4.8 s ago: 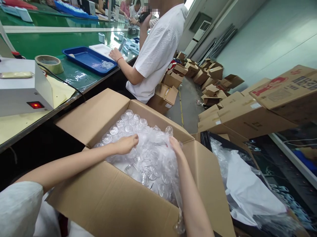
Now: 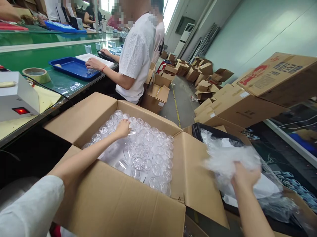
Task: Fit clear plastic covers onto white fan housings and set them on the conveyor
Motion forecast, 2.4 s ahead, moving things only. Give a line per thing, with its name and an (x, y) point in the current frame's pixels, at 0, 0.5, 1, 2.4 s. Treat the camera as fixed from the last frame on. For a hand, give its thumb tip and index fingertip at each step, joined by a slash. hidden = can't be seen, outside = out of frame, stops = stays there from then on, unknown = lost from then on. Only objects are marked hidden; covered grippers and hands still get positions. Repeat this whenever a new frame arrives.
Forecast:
thin translucent plastic wrapping sheet: (230, 163) (224, 155) stops
left hand: (136, 130)/(135, 126) (129, 130)/(128, 126) (133, 124)/(131, 121) (119, 129)/(117, 126)

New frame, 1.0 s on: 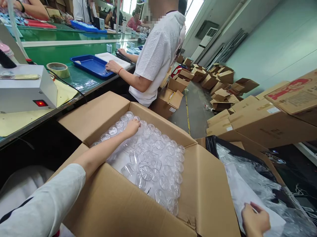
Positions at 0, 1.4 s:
left hand: (143, 127)/(142, 123) (128, 130)/(127, 127)
right hand: (246, 197)/(247, 191) (144, 122)/(145, 122)

